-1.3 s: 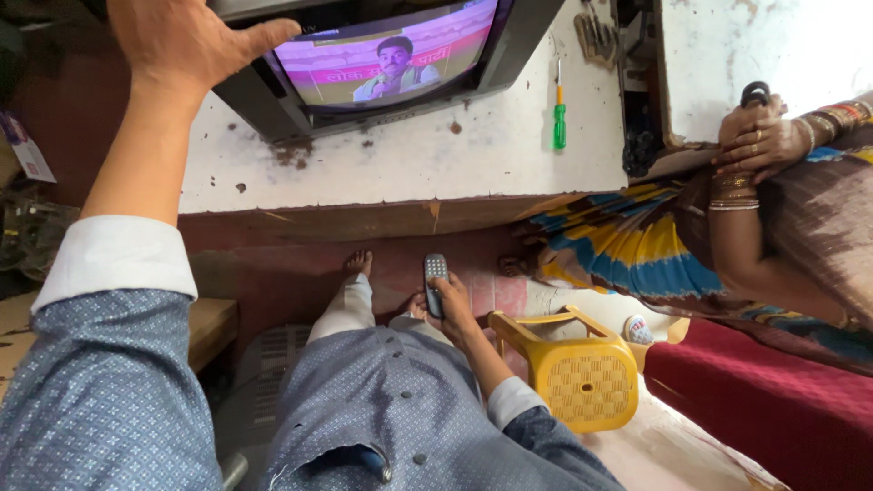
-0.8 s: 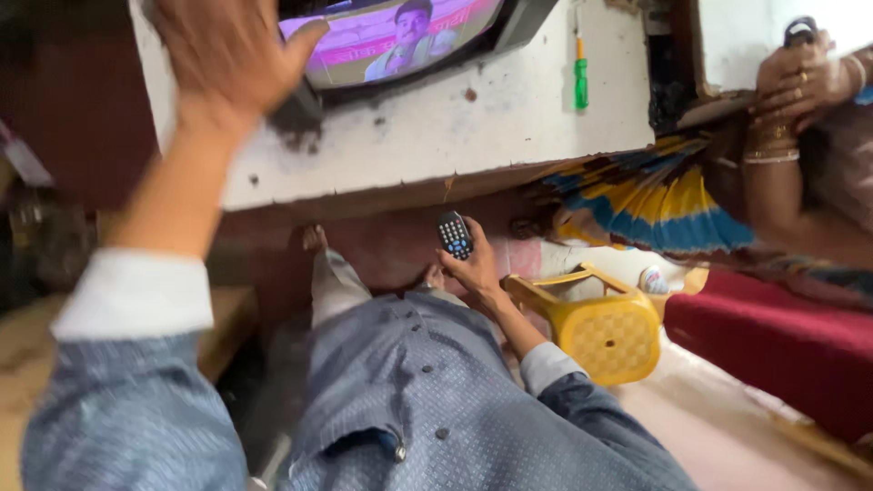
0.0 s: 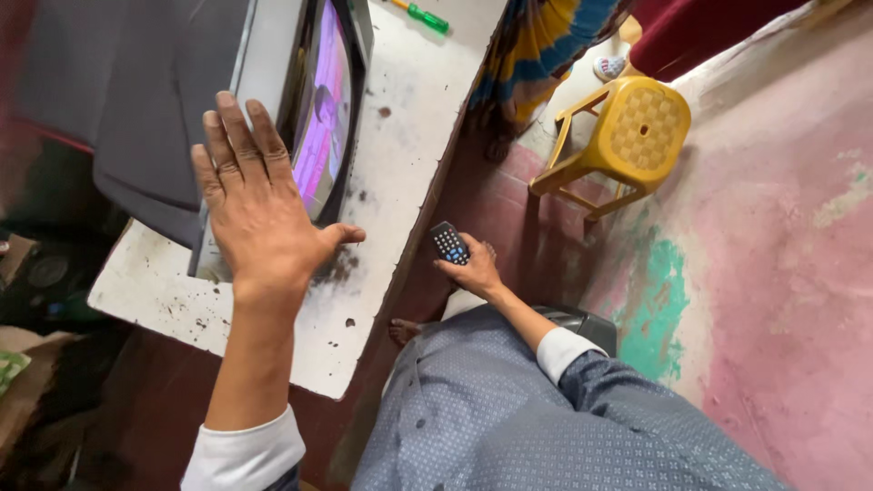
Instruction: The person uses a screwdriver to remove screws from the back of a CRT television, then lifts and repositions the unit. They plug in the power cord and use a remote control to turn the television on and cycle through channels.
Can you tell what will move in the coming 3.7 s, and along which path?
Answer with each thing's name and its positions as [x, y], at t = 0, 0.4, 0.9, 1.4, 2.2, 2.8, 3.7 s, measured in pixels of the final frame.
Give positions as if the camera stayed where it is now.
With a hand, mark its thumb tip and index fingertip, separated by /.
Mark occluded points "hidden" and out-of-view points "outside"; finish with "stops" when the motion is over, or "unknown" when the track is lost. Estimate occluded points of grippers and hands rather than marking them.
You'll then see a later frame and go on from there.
black TV remote control: [450, 244] [444, 246] [411, 209] [407, 175] [367, 352] [111, 376] [27, 192]
left hand: [369, 231]/[241, 101] [350, 226]/[238, 104] [322, 155]/[208, 15] [325, 209]/[249, 119] [297, 369]/[269, 316] [113, 381]/[121, 363] [45, 206]/[19, 183]
right hand: [436, 263]/[448, 241] [429, 261]/[438, 245] [390, 223]/[404, 208] [391, 179]/[403, 166] [332, 365]/[363, 323] [112, 404]/[95, 352] unknown

